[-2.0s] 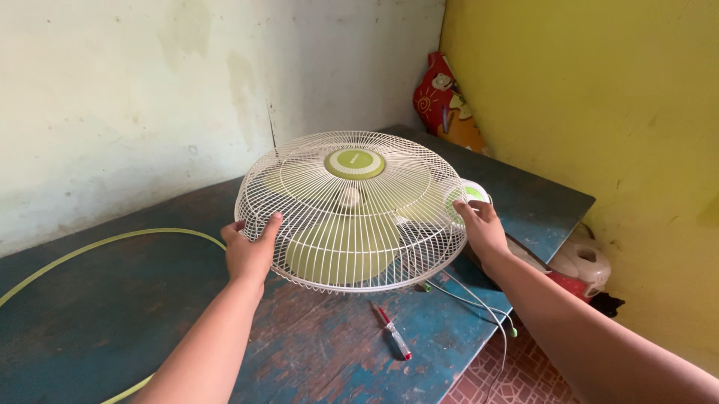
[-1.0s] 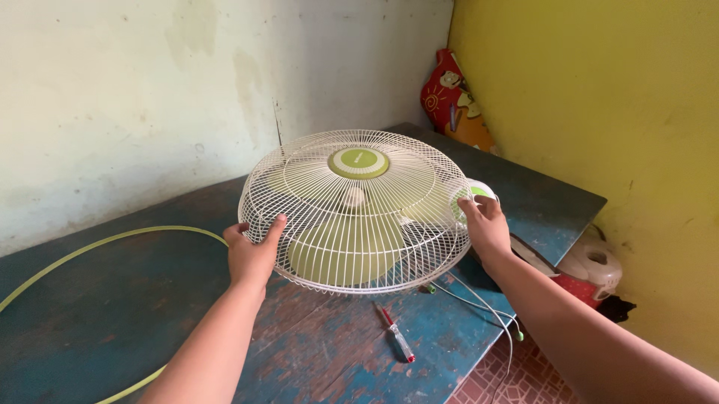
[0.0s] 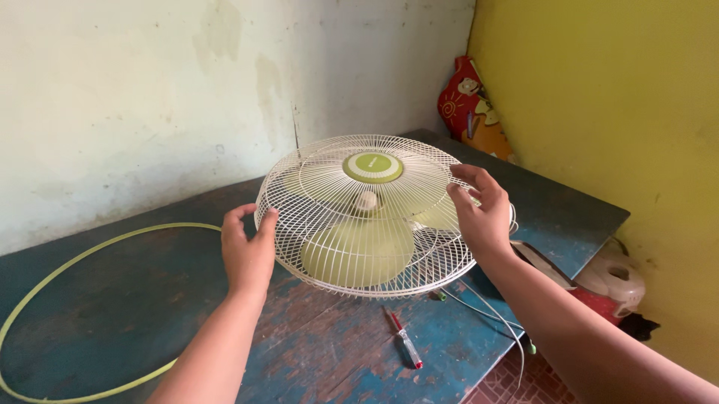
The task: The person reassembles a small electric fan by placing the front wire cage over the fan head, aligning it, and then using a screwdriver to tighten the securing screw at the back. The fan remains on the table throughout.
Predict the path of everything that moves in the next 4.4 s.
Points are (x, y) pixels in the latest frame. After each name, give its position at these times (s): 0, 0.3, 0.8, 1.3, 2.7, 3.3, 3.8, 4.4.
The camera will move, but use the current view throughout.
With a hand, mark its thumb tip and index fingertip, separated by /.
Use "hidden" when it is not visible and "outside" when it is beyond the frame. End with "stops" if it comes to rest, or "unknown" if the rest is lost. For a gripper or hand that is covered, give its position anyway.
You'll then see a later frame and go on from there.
green plastic rim ring: (126, 311) (126, 311) (126, 311) (126, 311) (126, 312) (118, 280) (133, 165) (307, 161)
left hand: (273, 211)/(253, 209) (271, 221)/(257, 219) (251, 241)/(239, 238) (190, 268)/(185, 265) (203, 338)/(205, 330) (176, 298)/(180, 289) (194, 257)/(196, 247) (208, 225)/(189, 223)
right hand: (452, 185)/(453, 170) (445, 183)/(444, 166) (400, 192)/(395, 171) (284, 227)/(277, 203) (249, 314)/(247, 302) (213, 246)/(231, 262) (289, 197)/(286, 200) (421, 197)/(419, 202)

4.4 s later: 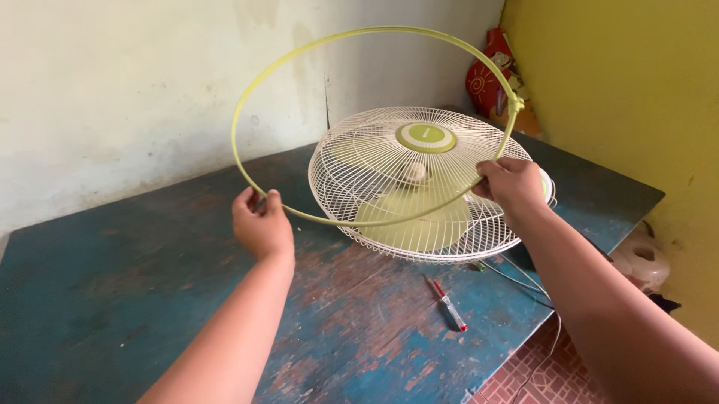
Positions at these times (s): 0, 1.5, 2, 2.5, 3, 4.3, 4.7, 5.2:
green plastic rim ring: (375, 126) (428, 181) (425, 182) (424, 185) (421, 185) (416, 186) stops
left hand: (272, 189)/(252, 187) (337, 216)/(322, 209) (332, 212)/(320, 207) (334, 216)/(321, 210) (333, 216)/(321, 211) (307, 209)/(306, 211) (307, 208)/(305, 209) (303, 194)/(297, 193)
right hand: (481, 165)/(477, 169) (529, 220)/(523, 226) (526, 219)/(522, 226) (527, 225)/(524, 232) (523, 225)/(521, 232) (534, 191)/(529, 197) (530, 190)/(526, 195) (525, 179)/(527, 186)

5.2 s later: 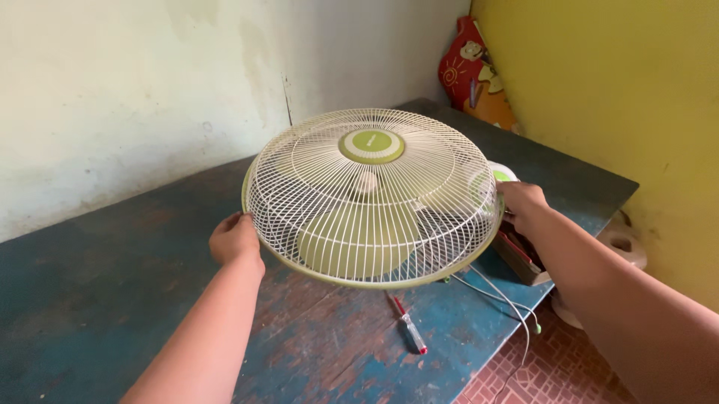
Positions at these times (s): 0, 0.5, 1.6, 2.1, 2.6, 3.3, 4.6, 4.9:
green plastic rim ring: (372, 199) (371, 205) (365, 213) (362, 220) (365, 222) stops
left hand: (248, 211)/(242, 210) (461, 197)/(441, 160) (463, 186)/(443, 161) (452, 149)/(423, 124) (451, 150)/(422, 125) (353, 105)/(341, 106) (264, 149)/(245, 161) (259, 155)/(245, 162)
right hand: (494, 181)/(497, 188) (491, 172)/(495, 184) (480, 154)/(473, 160) (460, 149)/(459, 158) (455, 143)/(453, 153) (459, 148)/(454, 156) (455, 150)/(451, 161) (455, 149)/(450, 162)

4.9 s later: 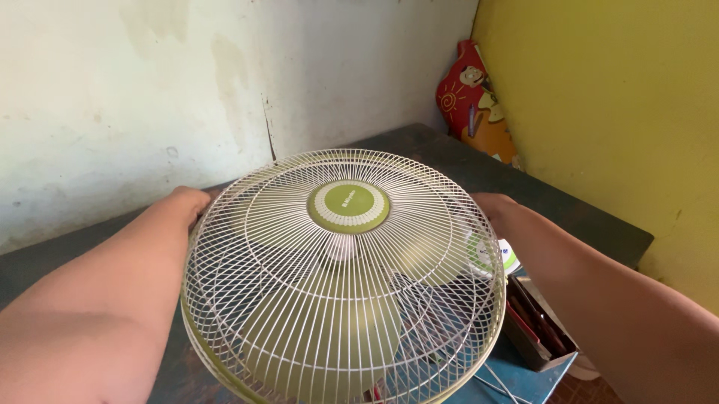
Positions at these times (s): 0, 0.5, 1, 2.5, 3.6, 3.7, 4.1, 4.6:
white wire front fan cage with green hub: (347, 250) (345, 251) (347, 256) (358, 265) (353, 263) stops
left hand: (220, 198)/(206, 203) (228, 200)/(227, 195) (250, 178)/(256, 175) (245, 197)/(244, 204) (249, 189)/(250, 205) (250, 190)/(251, 205) (245, 191)/(242, 207) (248, 187)/(243, 204)
right hand: (450, 202)/(444, 216) (450, 192)/(442, 207) (438, 190)/(435, 199) (441, 198)/(439, 206) (436, 191)/(430, 200) (435, 190)/(429, 198) (441, 186)/(436, 194) (434, 193)/(435, 202)

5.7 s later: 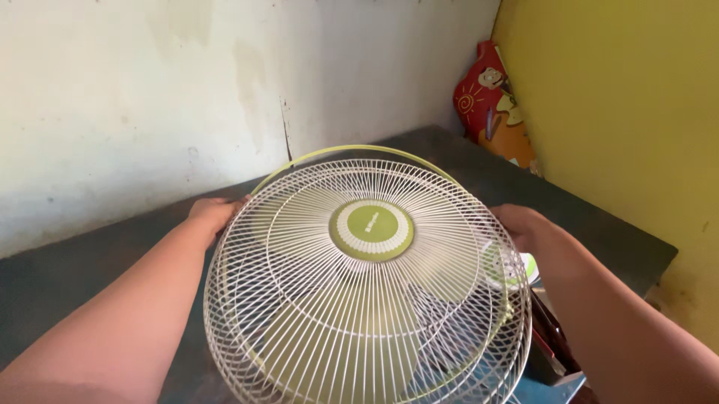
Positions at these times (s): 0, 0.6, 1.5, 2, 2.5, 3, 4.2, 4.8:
white wire front fan cage with green hub: (370, 272) (372, 269) (369, 271) (370, 274) (363, 289) (350, 323) outside outside
green plastic rim ring: (367, 278) (370, 292) (369, 284) (369, 284) (360, 291) (347, 319) (347, 385) (353, 389)
left hand: (251, 199)/(239, 209) (247, 197)/(225, 216) (240, 192)/(231, 203) (236, 193)/(228, 201) (215, 195)/(216, 205) (182, 221)/(179, 225) (155, 298)/(163, 296) (131, 359)/(149, 354)
right hand: (478, 213)/(467, 222) (479, 206)/(483, 217) (480, 197)/(486, 213) (485, 203)/(487, 214) (497, 213)/(498, 220) (510, 243)/(511, 251) (545, 303)/(527, 300) (555, 306)/(531, 304)

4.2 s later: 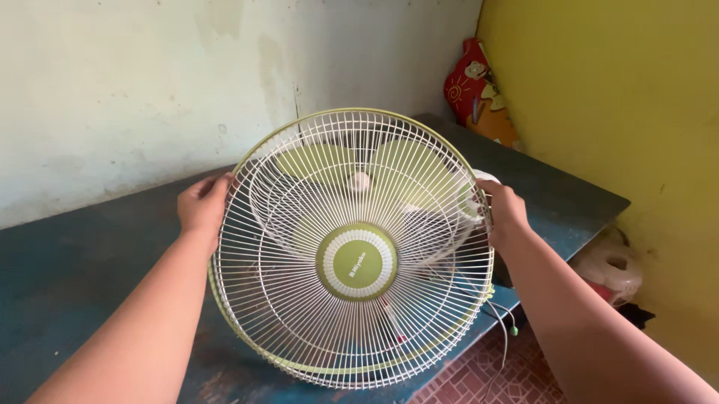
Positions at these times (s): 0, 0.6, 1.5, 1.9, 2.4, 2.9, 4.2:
white wire front fan cage with green hub: (355, 254) (360, 254) (358, 242) (361, 217) (350, 183) (330, 165) (342, 139)
green plastic rim ring: (352, 240) (356, 241) (355, 246) (354, 231) (344, 203) (324, 186) (335, 163)
left hand: (229, 177)/(231, 180) (213, 213)/(221, 219) (217, 202)/(221, 215) (207, 199)/(219, 194) (198, 187)/(205, 204) (174, 180)/(187, 193) (192, 169)/(208, 181)
right hand: (483, 182)/(474, 186) (489, 183)/(475, 187) (495, 221)/(485, 224) (497, 218)/(480, 220) (494, 200)/(476, 198) (479, 204)/(459, 199) (471, 215)/(453, 205)

